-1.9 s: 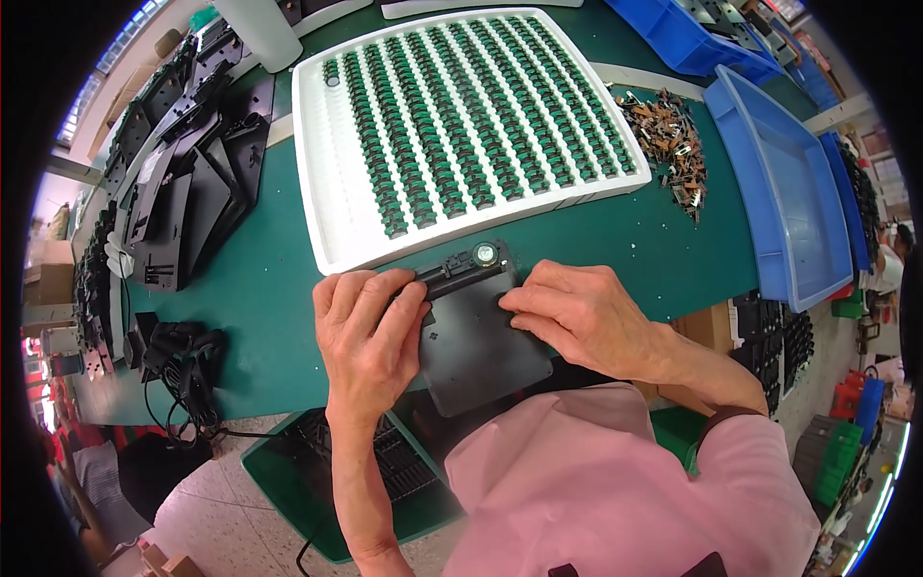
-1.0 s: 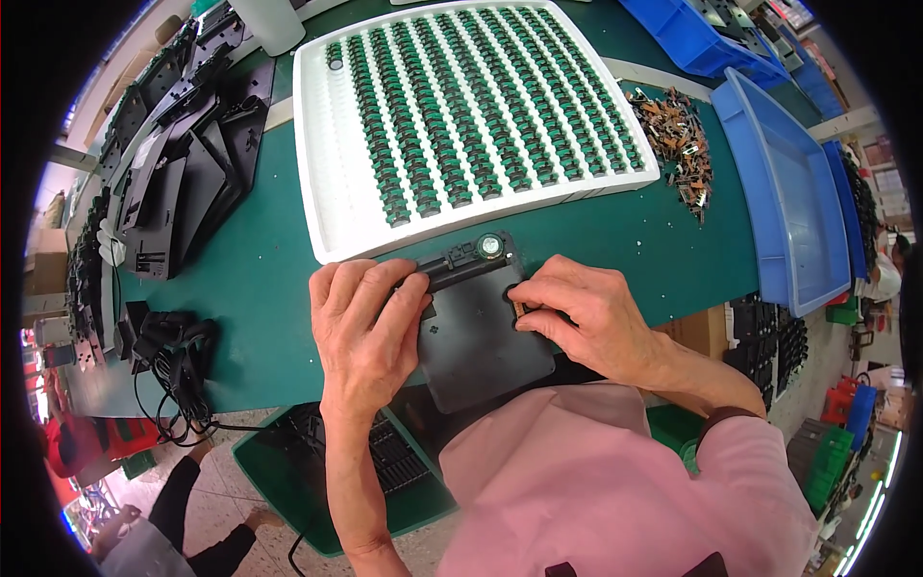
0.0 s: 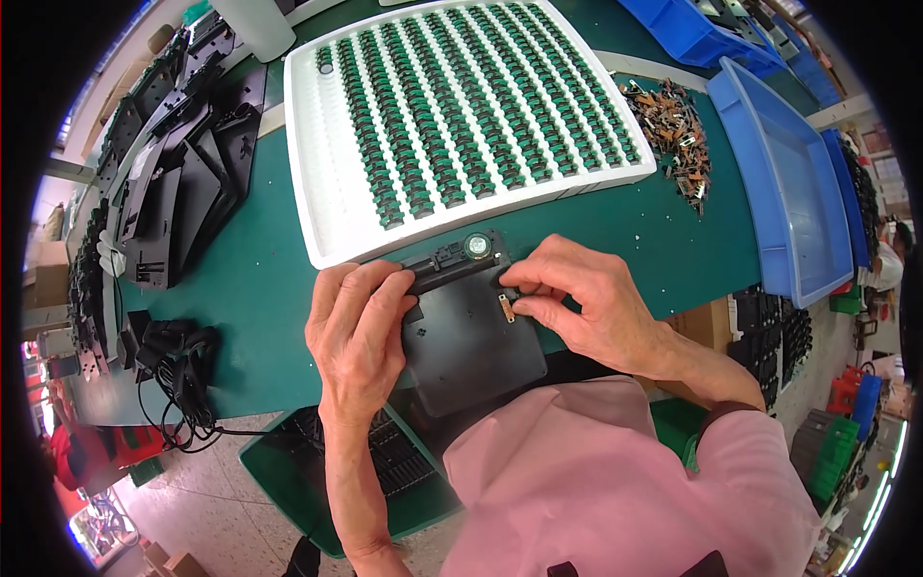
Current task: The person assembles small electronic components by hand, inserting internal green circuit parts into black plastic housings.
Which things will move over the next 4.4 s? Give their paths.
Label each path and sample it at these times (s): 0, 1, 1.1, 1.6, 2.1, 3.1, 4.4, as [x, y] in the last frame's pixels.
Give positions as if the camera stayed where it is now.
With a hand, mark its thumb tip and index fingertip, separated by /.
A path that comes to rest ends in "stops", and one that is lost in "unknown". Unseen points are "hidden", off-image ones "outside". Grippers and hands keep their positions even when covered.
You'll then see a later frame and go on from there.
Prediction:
black plastic housing plate: [467, 329] [488, 342] [500, 341] [529, 316] [527, 321] [505, 316] [812, 175]
small copper connector strip: [506, 307] hidden hidden [571, 304] [570, 308] [562, 309] [818, 192]
left hand: [404, 299]/[403, 276] [413, 307]/[395, 270] [399, 316]/[367, 276] [415, 308]/[397, 267] [415, 312]/[400, 274] [412, 314]/[406, 285] [377, 308]/[365, 289]
right hand: [520, 309]/[514, 283] [520, 286]/[497, 260] [525, 294]/[508, 268] [566, 281]/[553, 256] [570, 274]/[553, 252] [583, 371]/[568, 366] [806, 193]/[806, 192]

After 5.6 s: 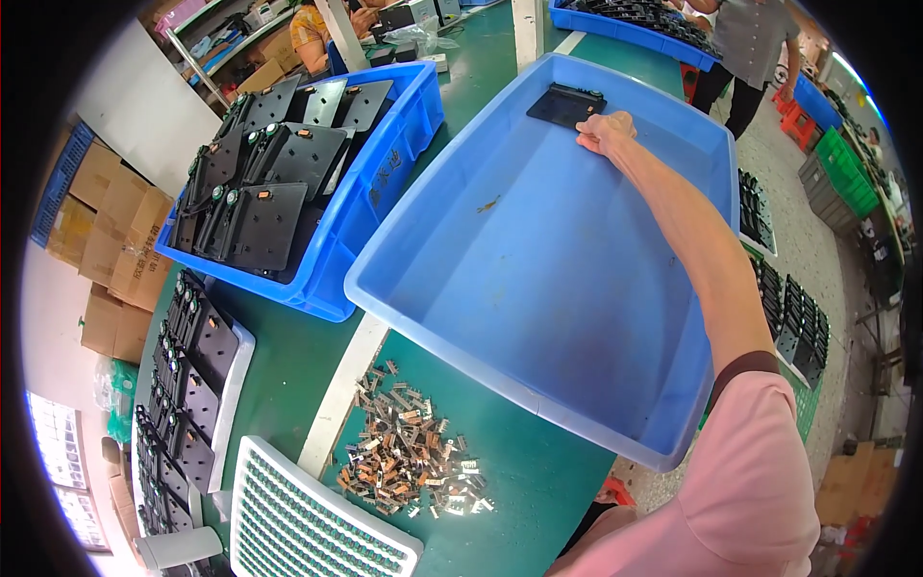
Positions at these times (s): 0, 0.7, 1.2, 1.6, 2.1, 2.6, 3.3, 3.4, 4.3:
black plastic housing plate: [565, 107] [561, 106] [564, 104] [565, 101] [543, 214] stops
right hand: [580, 124]/[585, 126] [570, 126]/[579, 127] [575, 129]/[591, 120] [583, 117]/[582, 112] [257, 576]/[245, 558] outside outside outside outside

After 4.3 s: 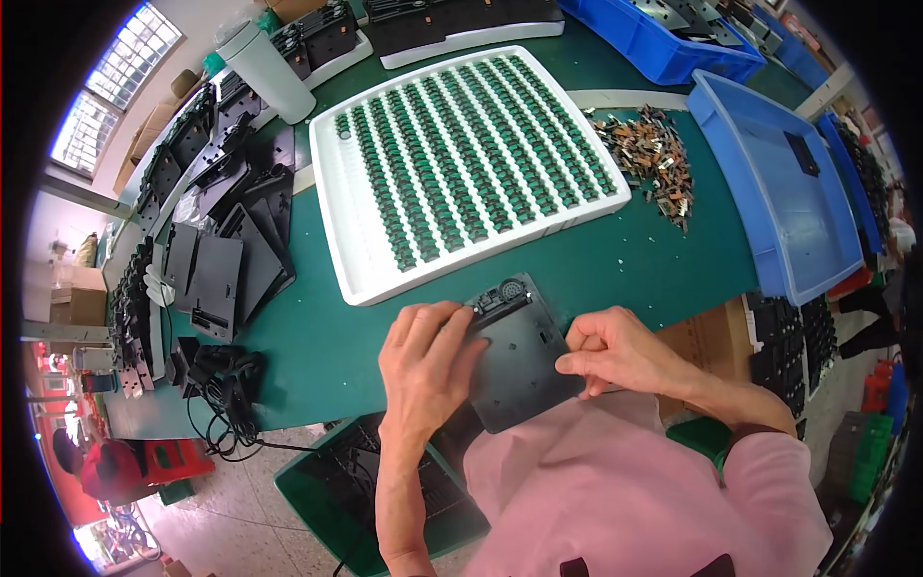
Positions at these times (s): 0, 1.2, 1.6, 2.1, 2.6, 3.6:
black plastic housing plate: [515, 356] [488, 342] [490, 352] [497, 358] stops
small round green circuit part: hidden hidden [374, 155] [509, 291] stops
left hand: [475, 344]/[468, 313] [458, 323]/[455, 298] [458, 327]/[454, 305] stops
right hand: [560, 362]/[586, 370] [344, 129]/[343, 126] [391, 163]/[377, 158] [517, 293]/[511, 279] [519, 304]/[507, 284] [516, 302]/[514, 286]

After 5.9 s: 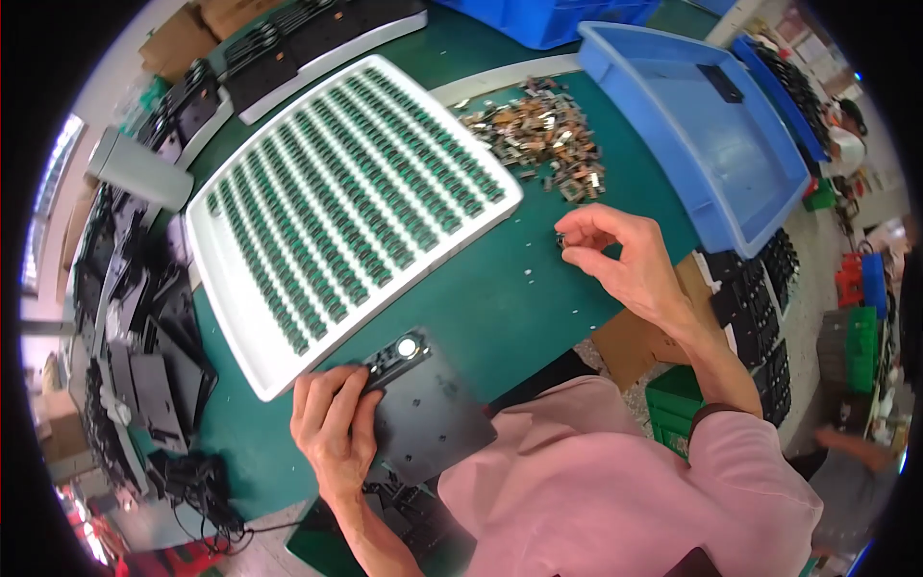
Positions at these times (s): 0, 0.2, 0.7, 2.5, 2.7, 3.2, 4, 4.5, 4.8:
small copper connector strip: [561, 239] [492, 314] hidden [457, 386] [452, 387] [455, 385] [445, 379] stops
right hand: [572, 251]/[565, 230] [505, 322]/[492, 307] [477, 377]/[455, 377] [472, 387]/[453, 380] [472, 387]/[453, 381] [474, 382]/[450, 375] [466, 383]/[451, 367] [468, 386]/[449, 369] [479, 396]/[446, 342]

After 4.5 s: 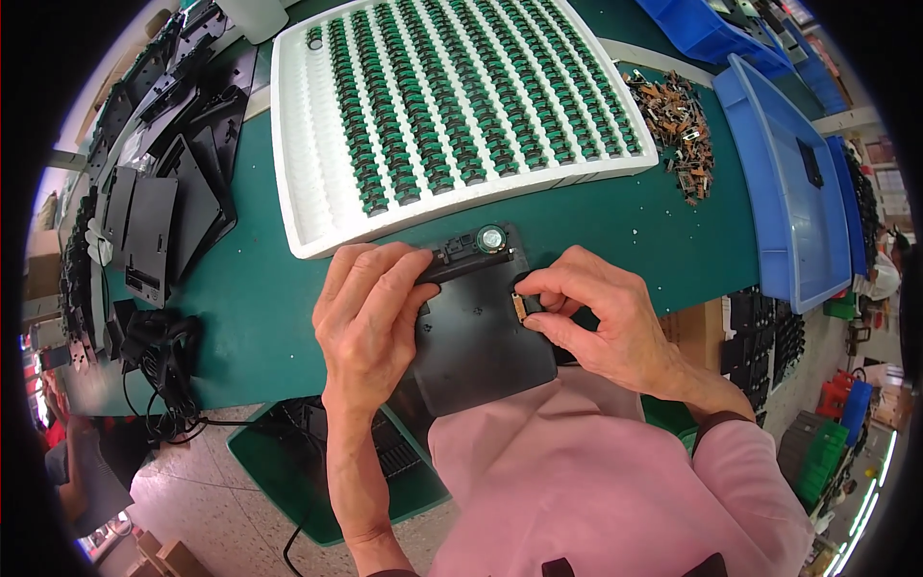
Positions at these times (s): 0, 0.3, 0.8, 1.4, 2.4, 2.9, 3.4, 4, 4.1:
black plastic housing plate: [479, 325] [472, 321] [495, 315] [805, 153] [781, 164] [779, 174] [786, 169] [812, 153] [812, 153]
black plastic housing plate: hidden hidden hidden hidden hidden hidden [194, 17] [160, 86] [165, 85]
small copper connector strip: [519, 306] [514, 306] [582, 297] [839, 180] [804, 178] hidden hidden hidden hidden
small round green circuit part: [492, 238] [483, 236] [547, 225] [844, 156] [817, 178] hidden hidden hidden hidden
left hand: [428, 284]/[421, 255] [423, 285]/[412, 256] [385, 290]/[358, 248] [357, 280]/[341, 255] [347, 290]/[319, 272] [359, 279]/[342, 266] [407, 277]/[390, 254] [438, 279]/[423, 253] [438, 279]/[424, 254]
right hand: [536, 321]/[527, 295] [539, 335]/[527, 267] [608, 341]/[584, 258] [836, 187]/[835, 179] [800, 178]/[802, 182] [791, 185]/[787, 192] unknown

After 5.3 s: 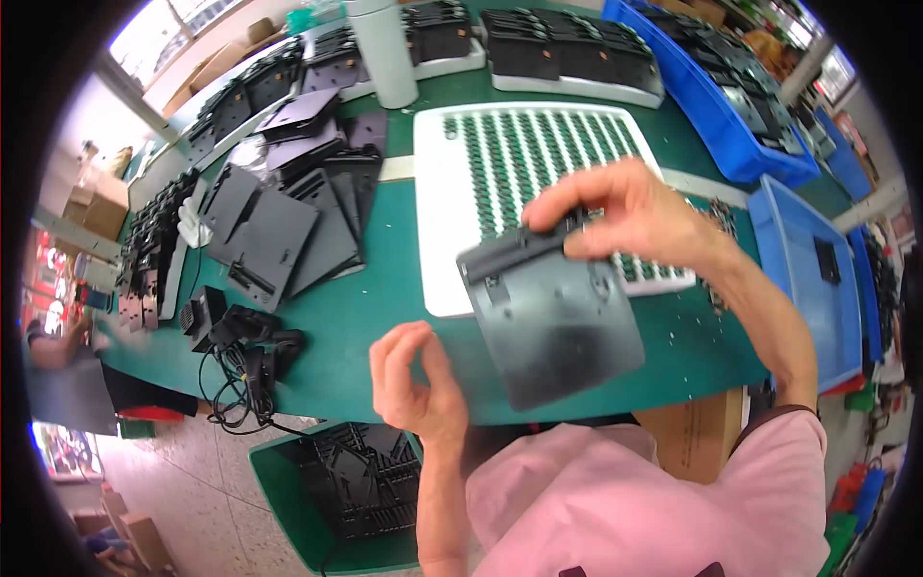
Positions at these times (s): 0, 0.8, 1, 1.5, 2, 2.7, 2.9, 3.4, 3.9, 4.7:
black plastic housing plate: [551, 310] [547, 394] [556, 391] [554, 386] [561, 398] [560, 397] [560, 397] [562, 397] [558, 397] [552, 396]
small round green circuit part: hidden hidden hidden [450, 120] [575, 335] [569, 340] [571, 336] [566, 339] [564, 338] [540, 339]
left hand: [437, 335]/[430, 326] [518, 377]/[519, 350] [528, 375]/[528, 347] [525, 373]/[526, 346] [517, 375]/[517, 351] [516, 374]/[514, 349] unknown
right hand: [573, 249]/[535, 221] [497, 189]/[489, 176] [463, 131]/[458, 124] [456, 116]/[455, 111] [580, 340]/[572, 325] [575, 354]/[576, 333] [570, 351]/[574, 332] [581, 351]/[576, 332] [573, 348]/[570, 332] [714, 322]/[714, 310]

